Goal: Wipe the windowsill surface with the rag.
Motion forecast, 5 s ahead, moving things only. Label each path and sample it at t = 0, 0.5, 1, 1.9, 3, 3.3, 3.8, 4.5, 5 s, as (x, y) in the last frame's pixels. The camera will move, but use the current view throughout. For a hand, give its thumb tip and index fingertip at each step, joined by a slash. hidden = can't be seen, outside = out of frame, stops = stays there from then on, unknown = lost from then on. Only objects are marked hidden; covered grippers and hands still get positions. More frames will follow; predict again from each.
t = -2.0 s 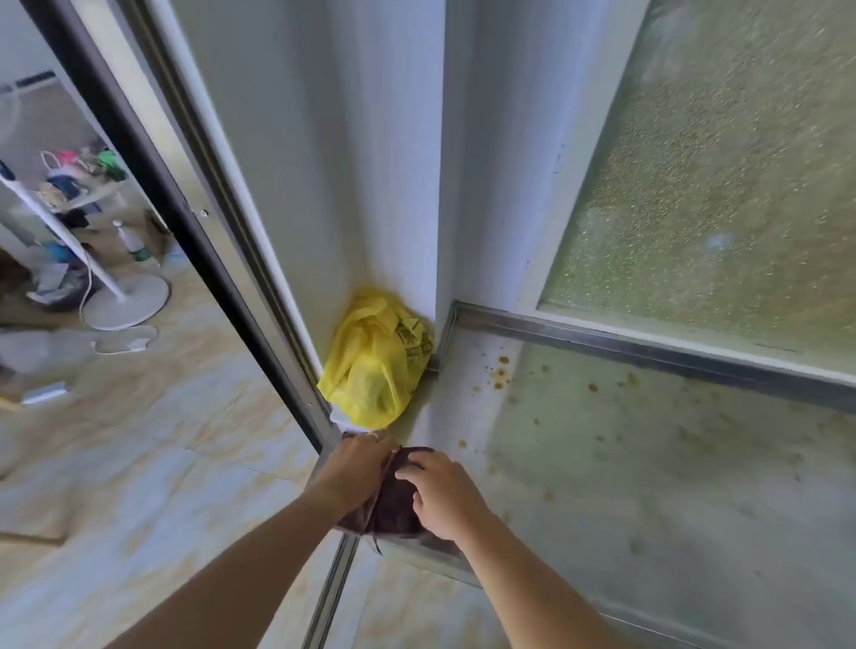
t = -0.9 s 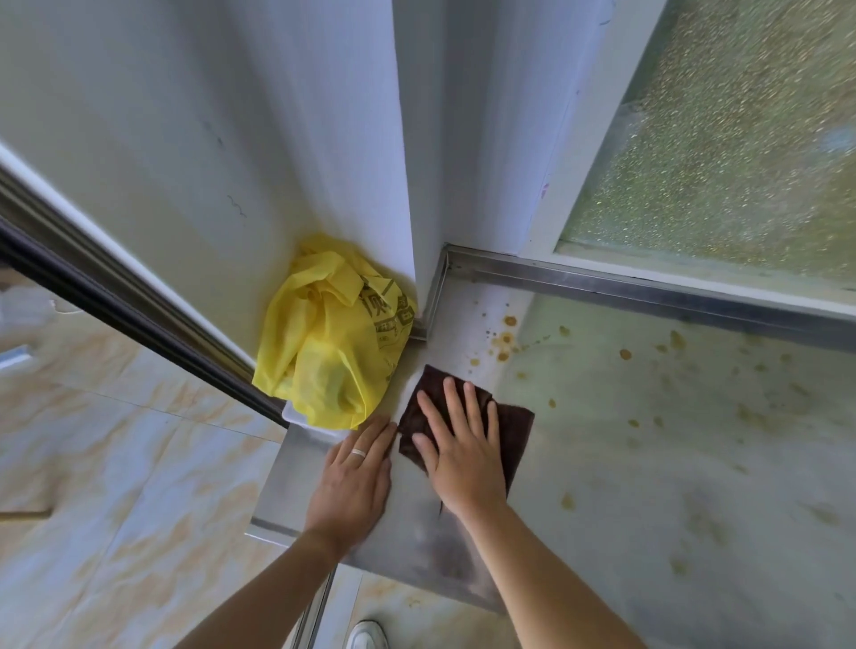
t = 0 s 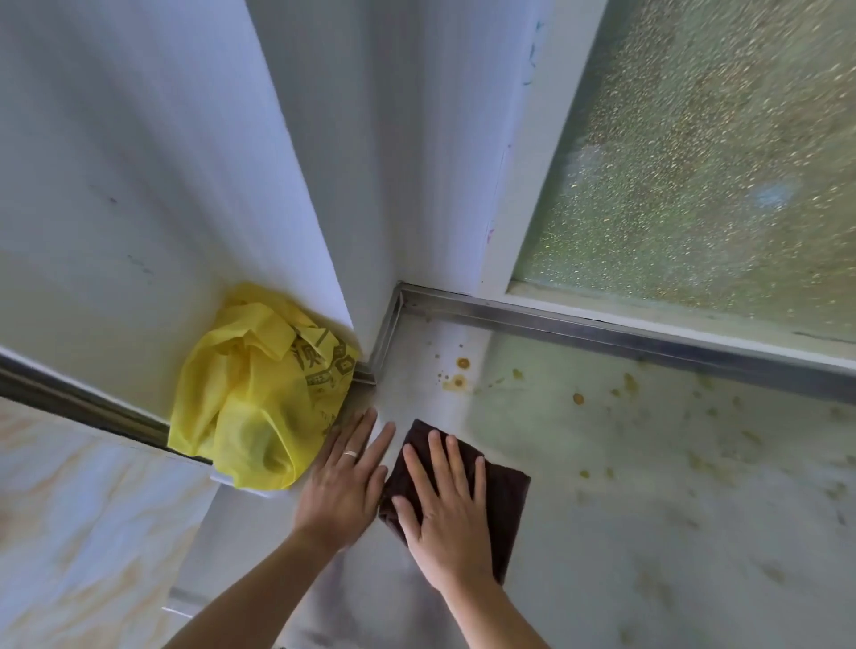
dark brown rag: (457, 498) (461, 372) (512, 395) (549, 382) (596, 488) (511, 572) (613, 560) (627, 489) (626, 404)
left hand: (378, 465)/(385, 424) (380, 464)/(386, 422) (422, 394)/(417, 366) (414, 395)/(408, 364) (382, 504)/(386, 462) (405, 508)/(410, 478) (518, 510)/(520, 476) (539, 444)/(538, 407) (543, 444)/(537, 409)
right hand: (401, 493)/(415, 447) (420, 362)/(428, 335) (474, 388)/(473, 362) (509, 360)/(514, 336) (572, 470)/(580, 441) (488, 561)/(486, 515) (582, 549)/(584, 502) (588, 475)/(587, 455) (599, 383)/(600, 372)

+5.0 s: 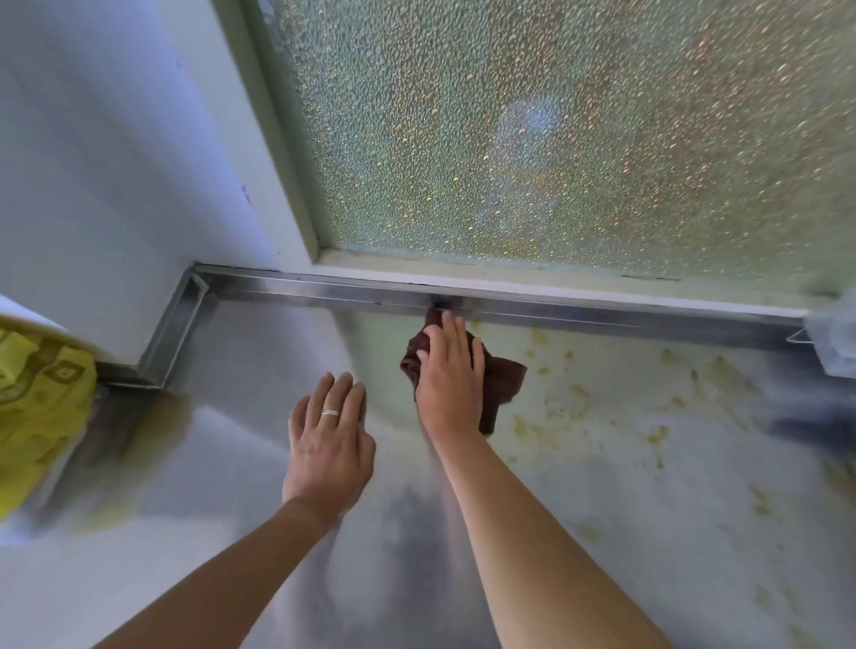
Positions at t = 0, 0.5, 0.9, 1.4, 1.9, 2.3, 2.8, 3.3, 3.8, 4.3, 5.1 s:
dark brown rag: (459, 372) (585, 398) (524, 399) (561, 381) (627, 402) (510, 449) (632, 408) (634, 546) (665, 443) (679, 646) (787, 525)
left hand: (356, 429)/(355, 391) (380, 425)/(385, 399) (432, 415)/(430, 376) (435, 411)/(429, 377) (433, 413)/(428, 379) (428, 416)/(426, 378) (436, 417)/(429, 380) (519, 497)/(509, 439) (523, 494)/(512, 437) (593, 510)/(574, 460) (594, 513)/(575, 463)
right hand: (427, 353)/(433, 340) (563, 370)/(566, 362) (480, 394)/(480, 362) (515, 355)/(525, 326) (622, 371)/(629, 357) (471, 449)/(478, 404) (604, 393)/(603, 367) (586, 545)/(594, 491) (637, 430)/(632, 403) outside/(624, 595) (772, 500)/(759, 464)

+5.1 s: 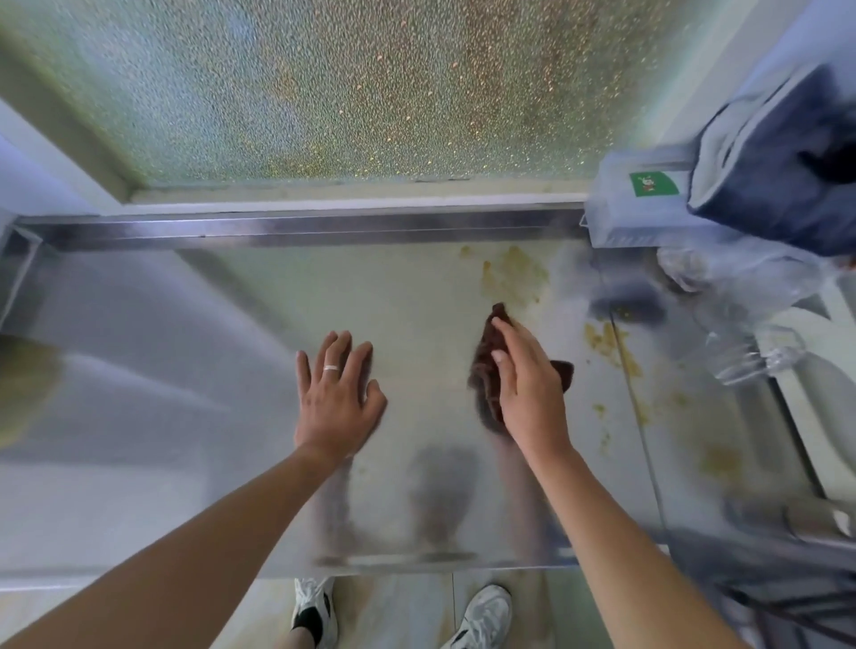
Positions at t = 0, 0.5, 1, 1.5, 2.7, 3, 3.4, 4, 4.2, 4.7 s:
dark brown rag: (516, 369) (387, 501) (546, 399) (568, 473) (472, 272) (509, 271) (581, 290) (519, 293) (553, 299) (676, 368)
left hand: (372, 385)/(364, 349) (356, 389)/(360, 347) (369, 392)/(362, 351) (459, 386)/(453, 342) (408, 292)/(402, 253) (409, 295)/(402, 256) (409, 294)/(402, 254) (410, 296)/(404, 255) (411, 294)/(405, 258) (503, 351)/(501, 329)
right hand: (502, 351)/(501, 325) (331, 513)/(337, 458) (518, 379)/(512, 355) (521, 484)/(529, 435) (437, 266)/(444, 241) (478, 262)/(485, 237) (577, 280)/(582, 260) (485, 284)/(490, 260) (520, 286)/(526, 264) (676, 357)/(680, 333)

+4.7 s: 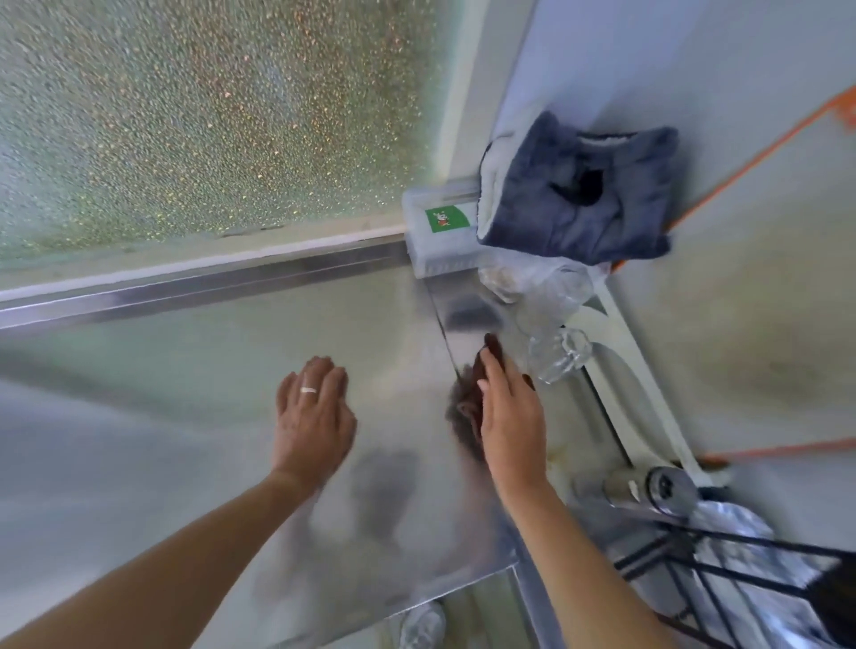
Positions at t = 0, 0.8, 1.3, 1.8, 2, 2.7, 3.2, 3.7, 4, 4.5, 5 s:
dark brown rag: (492, 388) (450, 323) (468, 368) (532, 458) (548, 477) (489, 456) (519, 447) (509, 450) (531, 452) (467, 395) (468, 467)
left hand: (339, 403)/(339, 378) (401, 420)/(390, 382) (408, 424)/(392, 383) (410, 455)/(398, 412) (410, 457)/(398, 413) (412, 455)/(397, 411) (410, 455)/(397, 412) (412, 457)/(399, 414) (391, 448)/(392, 406) (391, 443)/(391, 401) (354, 465)/(360, 421)
right hand: (489, 380)/(493, 354) (412, 318)/(427, 290) (432, 364)/(444, 334) (515, 466)/(530, 437) (539, 484)/(564, 461) (506, 435)/(516, 408) (497, 432)/(521, 409) (512, 470)/(516, 435) (492, 446)/(534, 413) (441, 396)/(450, 360) (467, 458)/(473, 429)

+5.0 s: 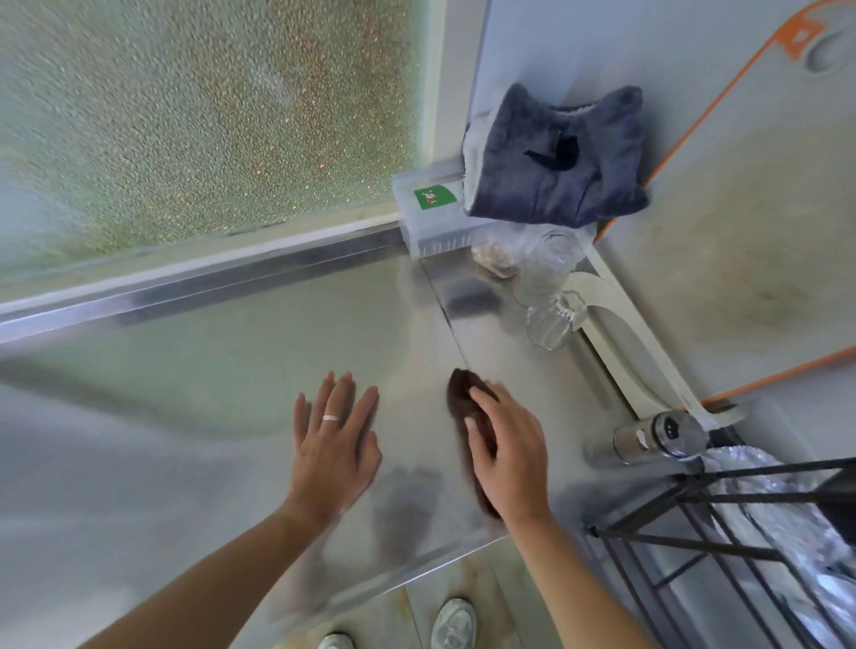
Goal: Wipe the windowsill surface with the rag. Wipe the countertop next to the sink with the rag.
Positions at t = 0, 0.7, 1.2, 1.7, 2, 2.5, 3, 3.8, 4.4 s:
dark brown rag: (476, 428) (411, 365) (405, 391) (428, 303) (345, 295) (291, 361) (269, 480) outside outside
left hand: (366, 436)/(369, 395) (325, 422)/(318, 380) (267, 407)/(267, 379) (241, 405)/(227, 367) (243, 406)/(227, 366) (240, 406)/(229, 371) (237, 506)/(238, 454) outside outside
right hand: (475, 420)/(478, 392) (403, 381)/(396, 341) (406, 386)/(400, 363) (416, 308)/(429, 281) (342, 312)/(335, 280) (305, 381)/(274, 359) (276, 521)/(254, 485) outside outside

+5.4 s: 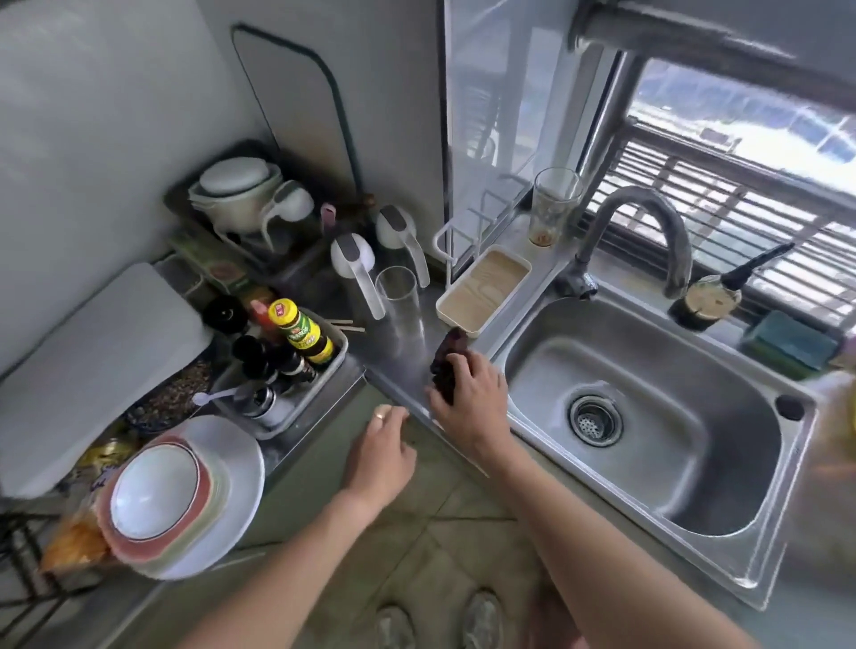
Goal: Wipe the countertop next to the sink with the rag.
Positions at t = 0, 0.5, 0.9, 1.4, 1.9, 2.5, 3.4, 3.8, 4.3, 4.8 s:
dark brown rag: (452, 372) (453, 377) (458, 376) (487, 372) (507, 441) (495, 376) (542, 484) (616, 553) (564, 509) (690, 595)
left hand: (402, 447)/(408, 422) (402, 380)/(399, 355) (413, 378)/(402, 357) (424, 379)/(405, 360) (437, 401)/(423, 380) (443, 412)/(448, 396) (493, 437)/(493, 411) (520, 456)/(522, 431) (501, 459)/(504, 425) (531, 478)/(531, 451)
right hand: (432, 387)/(450, 365) (422, 372)/(444, 343) (437, 381)/(443, 353) (475, 378)/(490, 356) (474, 442)/(472, 416) (478, 395)/(487, 363) (520, 513)/(520, 473) (581, 568)/(586, 529) (535, 519)/(538, 494) (676, 602)/(675, 589)

